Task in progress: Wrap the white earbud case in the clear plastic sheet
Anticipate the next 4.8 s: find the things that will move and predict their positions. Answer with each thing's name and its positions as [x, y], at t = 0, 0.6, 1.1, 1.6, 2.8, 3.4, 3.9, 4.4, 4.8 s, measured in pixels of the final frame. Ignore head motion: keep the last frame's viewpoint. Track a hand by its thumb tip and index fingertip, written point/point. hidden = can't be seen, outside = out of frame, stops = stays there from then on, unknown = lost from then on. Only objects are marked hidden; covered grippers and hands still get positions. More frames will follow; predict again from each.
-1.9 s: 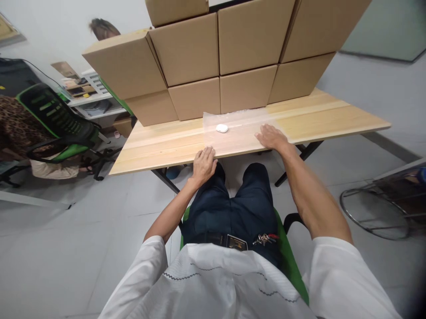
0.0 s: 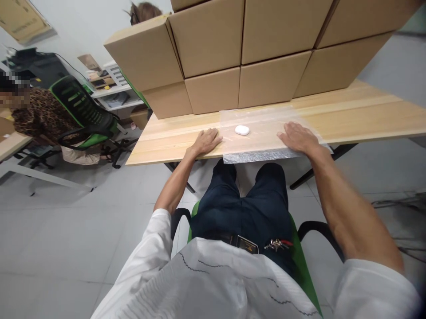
left hand: [221, 138]/[219, 137] [215, 134]/[215, 128] [213, 132]/[213, 133] unknown
right hand: [278, 133]/[283, 126] [279, 133]/[284, 125] [279, 133]/[285, 125] [279, 133]/[284, 125] [278, 133]/[283, 125] [253, 134]/[254, 124] [289, 131]/[294, 124] [289, 133]/[293, 126] [268, 132]/[269, 123]

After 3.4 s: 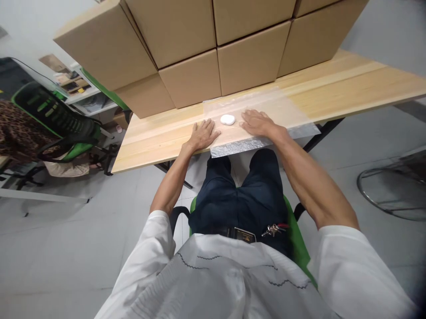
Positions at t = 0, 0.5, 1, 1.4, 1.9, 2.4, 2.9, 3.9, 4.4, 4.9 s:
clear plastic sheet: [253, 120] [251, 120] [252, 123] [253, 124] [253, 123] [259, 127] [252, 125] [256, 132] [257, 131] [260, 126]
left hand: [219, 131]/[216, 123] [212, 132]/[210, 124] [212, 132]/[210, 131] [222, 130]/[215, 119] [212, 129]/[209, 124] [216, 118]/[217, 111] [214, 118]/[214, 111] [215, 122]/[213, 111] [214, 122]/[211, 113] [214, 123]/[209, 112]
right hand: [239, 122]/[240, 111] [275, 114]/[280, 106] [275, 116]/[279, 108] [254, 118]/[255, 108] unknown

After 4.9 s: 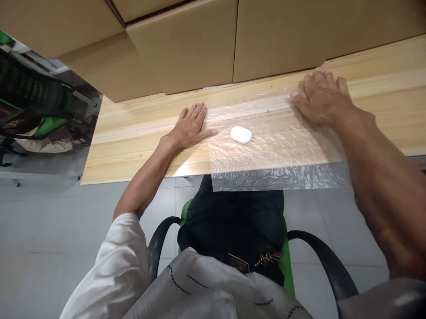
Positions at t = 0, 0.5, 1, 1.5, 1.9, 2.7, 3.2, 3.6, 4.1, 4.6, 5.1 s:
white earbud case: [241, 135] [241, 132] [284, 111] stops
clear plastic sheet: [276, 137] [284, 136] [286, 138] [289, 138] [287, 138] [284, 141] [279, 145] [278, 145] [272, 141] [271, 132] [275, 142]
left hand: [216, 131]/[210, 106] [220, 131]/[224, 112] [220, 133]/[223, 112] [216, 127]/[221, 109] [216, 124]/[218, 107] [229, 126]/[228, 110] [226, 126]/[226, 110] [227, 125]/[223, 108] [227, 122]/[222, 106] stops
right hand: [289, 92]/[302, 78] [240, 135]/[231, 124] [237, 135]/[237, 113] [221, 184]/[210, 160] [221, 184]/[210, 165] [223, 177]/[210, 169] [224, 179]/[210, 171] [221, 180]/[209, 173] [214, 183]/[208, 178] [240, 206]/[232, 201] [303, 176]/[292, 173]

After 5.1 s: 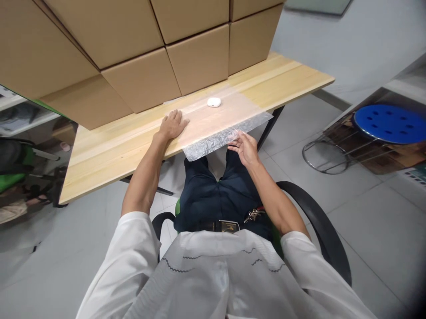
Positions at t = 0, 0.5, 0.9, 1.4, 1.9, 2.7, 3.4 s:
clear plastic sheet: [218, 121] [219, 121] [218, 122] [216, 122] [216, 116] [216, 116] [221, 112]
left hand: [187, 119]/[181, 112] [187, 119]/[181, 112] [187, 118]/[180, 111] [186, 119]/[180, 112] [187, 116]/[182, 108] [193, 120]/[184, 113] [196, 116]/[187, 110]
right hand: [237, 128]/[235, 134] [232, 129]/[232, 139] [240, 120]/[238, 131] [255, 114]/[253, 122] [257, 115]/[257, 123] [252, 119]/[254, 125] [258, 116]/[258, 120]

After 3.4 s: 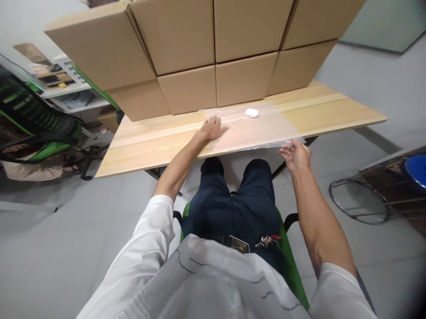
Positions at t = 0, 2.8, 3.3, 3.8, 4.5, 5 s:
left hand: [226, 127]/[218, 119] [271, 186]/[280, 184] [274, 187]/[280, 184] [267, 190]/[275, 183] [271, 167]/[278, 164] [248, 136]/[255, 145]
right hand: [289, 139]/[289, 143] [244, 206]/[248, 207] [246, 209]/[255, 215] [246, 210]/[252, 214] [246, 188]/[249, 193] [257, 169]/[245, 151]

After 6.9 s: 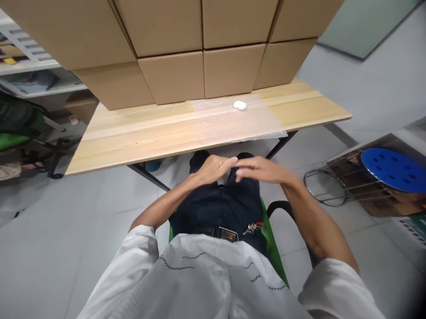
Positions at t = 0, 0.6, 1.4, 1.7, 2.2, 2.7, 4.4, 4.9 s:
white earbud case: [240, 105] [240, 105] [240, 105] [239, 107] [236, 109] [206, 121] hidden hidden
clear plastic sheet: [236, 120] [233, 119] [235, 121] [234, 123] [235, 124] [238, 122] [207, 124] [200, 130]
left hand: [237, 159]/[222, 173] [213, 148]/[212, 137] [210, 146]/[212, 146] [214, 149]/[216, 149] [217, 153]/[220, 152] [219, 154]/[221, 152] [210, 154]/[215, 148] [193, 141]/[196, 136]
right hand: [236, 173]/[231, 173] [245, 116]/[247, 106] [248, 114]/[249, 107] [233, 112]/[233, 109] [231, 114]/[231, 115] [204, 128]/[202, 126] unknown

